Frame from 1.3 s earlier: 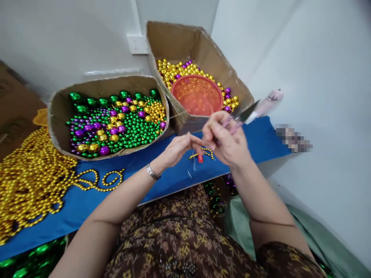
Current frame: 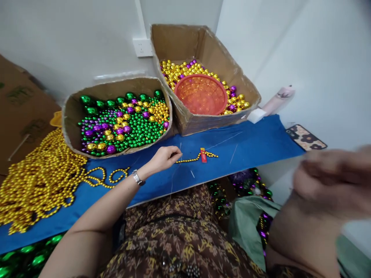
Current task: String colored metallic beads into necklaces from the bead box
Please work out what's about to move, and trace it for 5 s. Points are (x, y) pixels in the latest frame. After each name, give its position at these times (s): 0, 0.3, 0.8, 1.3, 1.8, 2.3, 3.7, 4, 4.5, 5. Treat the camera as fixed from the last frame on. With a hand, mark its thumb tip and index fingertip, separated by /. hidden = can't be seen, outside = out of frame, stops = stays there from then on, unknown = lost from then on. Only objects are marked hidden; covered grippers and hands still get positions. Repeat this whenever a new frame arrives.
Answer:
pink thread snips: hidden (199, 160) (203, 167) (195, 174) (233, 190) (222, 166) stops
long beading needle: (234, 153) (234, 153) (234, 153) (234, 153) (234, 153) (234, 153) (187, 156) stops
thin white thread: (180, 148) (191, 158) (193, 169) (190, 159) (182, 151) (178, 145) (179, 155) stops
left hand: (181, 154)/(180, 158) (191, 158)/(189, 162) (190, 160)/(190, 164) (188, 156)/(187, 159) (179, 150)/(177, 154) (176, 147)/(175, 149) (178, 156)/(178, 158) stops
right hand: (367, 155)/(319, 157) (188, 161)/(190, 163) (205, 168)/(202, 165) (194, 176)/(192, 169) (228, 192)/(230, 190) (229, 160)/(224, 156) (191, 163)/(184, 161) stops

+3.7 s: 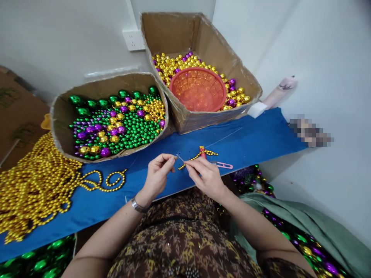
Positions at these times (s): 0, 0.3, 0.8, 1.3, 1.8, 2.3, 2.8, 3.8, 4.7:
long beading needle: (183, 161) (182, 161) (183, 160) (183, 161) (181, 163) (181, 150) outside outside (158, 135)
thin white thread: (176, 157) (176, 157) (177, 157) (177, 157) (177, 159) (179, 145) (219, 63) hidden (176, 162)
short gold bead strand: (198, 155) (198, 155) (198, 155) (198, 155) (198, 155) (198, 155) (210, 122) (213, 139) (213, 139)
left hand: (174, 158)/(176, 160) (175, 159)/(176, 160) (175, 159)/(177, 160) (175, 160)/(177, 160) (175, 159)/(177, 158) (179, 140)/(176, 144) (171, 125)/(172, 130) (204, 157)/(207, 158) (138, 137)/(138, 137)
right hand: (189, 166)/(181, 163) (188, 166)/(181, 163) (189, 165)/(183, 163) (189, 166)/(182, 163) (186, 167)/(179, 166) (185, 152)/(180, 146) outside (214, 25)/(205, 33) (176, 145)/(173, 146)

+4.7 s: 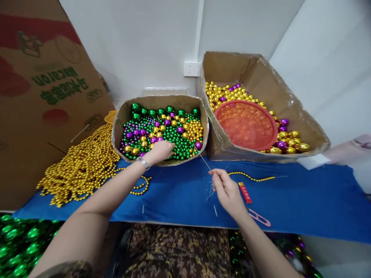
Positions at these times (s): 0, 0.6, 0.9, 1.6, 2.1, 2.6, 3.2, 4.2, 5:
long beading needle: (206, 163) (190, 163) (190, 163) (188, 162) (189, 163) (189, 165) (187, 166) (188, 161) (181, 159)
thin white thread: (209, 193) (202, 193) (202, 193) (200, 192) (202, 194) (199, 191) (197, 191) (196, 190) hidden
small green bead: hidden (175, 147) (178, 149) (195, 169) (196, 170) (196, 171) (195, 171) (193, 169) (188, 167)
medium gold bead: hidden hidden hidden (168, 143) (173, 149) (180, 156) (178, 157) (189, 163) (182, 161)
left hand: (173, 150)/(173, 150) (174, 144)/(177, 144) (179, 150)/(180, 147) (166, 142)/(169, 138) (173, 149)/(176, 142) (180, 158)/(180, 151) (179, 157)/(179, 152) (147, 131)/(146, 133) (160, 134)/(162, 134)
right hand: (215, 174)/(210, 173) (201, 173)/(196, 171) (200, 173)/(196, 170) (200, 174)/(195, 172) (201, 174)/(197, 173) (201, 174)/(198, 173) (200, 175)/(195, 172) (196, 173)/(193, 173) (193, 173)/(189, 171)

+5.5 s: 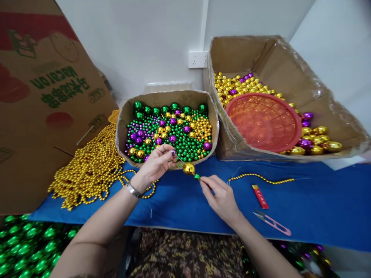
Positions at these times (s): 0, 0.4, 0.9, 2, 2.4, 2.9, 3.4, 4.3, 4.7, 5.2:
long beading needle: (187, 166) (190, 174) (196, 177) (195, 170) (204, 164) (188, 169) (188, 171) (212, 165) (218, 165) (226, 160)
thin white thread: hidden hidden hidden hidden (213, 196) hidden hidden hidden (217, 193) (234, 190)
small green bead: (197, 177) (199, 183) (205, 194) hidden hidden hidden hidden hidden (215, 187) (215, 187)
medium gold bead: (189, 169) (193, 177) (201, 190) (217, 189) stops
small purple bead: (173, 153) (186, 170) (199, 186) (219, 186) stops
large green bead: hidden hidden hidden hidden (151, 122) (170, 149) (171, 152) (192, 174) (201, 182) (281, 273)
left hand: (173, 153)/(172, 150) (188, 171)/(186, 168) (193, 179)/(195, 178) (149, 116)/(143, 111) (156, 117)/(153, 113) (167, 146)/(169, 140) (167, 148)/(170, 141) (185, 166)/(195, 165) (195, 175)/(202, 172) (286, 276)/(288, 262)
right hand: (202, 183)/(198, 180) (204, 188)/(200, 185) (207, 189)/(200, 180) (202, 181)/(196, 178) (210, 177)/(206, 175) (204, 188)/(198, 183) (204, 189)/(198, 185) (222, 181)/(217, 178) (227, 179)/(221, 177) (239, 177)/(233, 175)

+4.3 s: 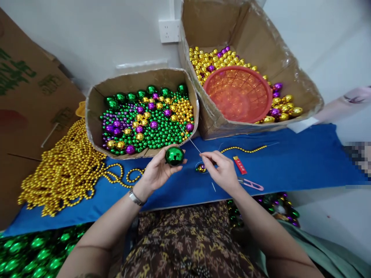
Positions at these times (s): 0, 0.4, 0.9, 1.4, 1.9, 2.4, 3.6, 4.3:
long beading needle: (193, 144) (198, 143) (206, 137) (201, 141) (194, 144) (184, 139) (182, 158) (179, 164)
thin white thread: hidden (200, 169) (215, 163) hidden hidden hidden hidden hidden
large green bead: (174, 156) (184, 162) (255, 218) hidden hidden hidden hidden hidden
large green bead: hidden hidden hidden hidden hidden (159, 110) (167, 147) (161, 157)
left hand: (166, 149)/(177, 147) (177, 156)/(185, 153) (259, 219)/(260, 209) (173, 129)/(176, 133) (158, 87)/(151, 84) (154, 103)/(156, 100) (166, 150)/(162, 135) (164, 163)/(156, 145)
right hand: (204, 156)/(199, 155) (208, 155)/(203, 154) (219, 150)/(214, 150) (214, 156)/(209, 155) (204, 154)/(199, 154) (197, 152)/(192, 151) (192, 167)/(188, 165) (189, 172)/(184, 169)

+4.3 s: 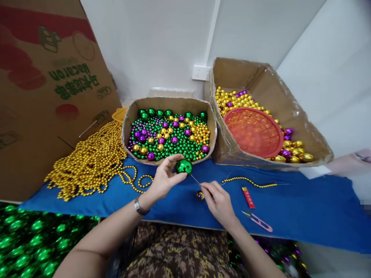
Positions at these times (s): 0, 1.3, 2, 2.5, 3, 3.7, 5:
long beading needle: (194, 178) (195, 184) (195, 170) (204, 167) (202, 163) (195, 182) (191, 167)
large green bead: (184, 168) (185, 175) (199, 178) (207, 174) (205, 169) (197, 183) (199, 194)
small gold bead: hidden hidden hidden hidden (193, 144) (193, 176) hidden
left hand: (185, 173)/(181, 156) (187, 180)/(184, 163) (186, 146)/(188, 144) (203, 138)/(204, 141) (193, 143)/(194, 141) (193, 174)/(194, 173) (180, 141)/(184, 139)
right hand: (203, 188)/(199, 185) (204, 192)/(199, 190) (207, 187)/(204, 188) (214, 182)/(211, 183) (212, 180)/(208, 180) (205, 189)/(203, 187) (200, 183)/(193, 178)

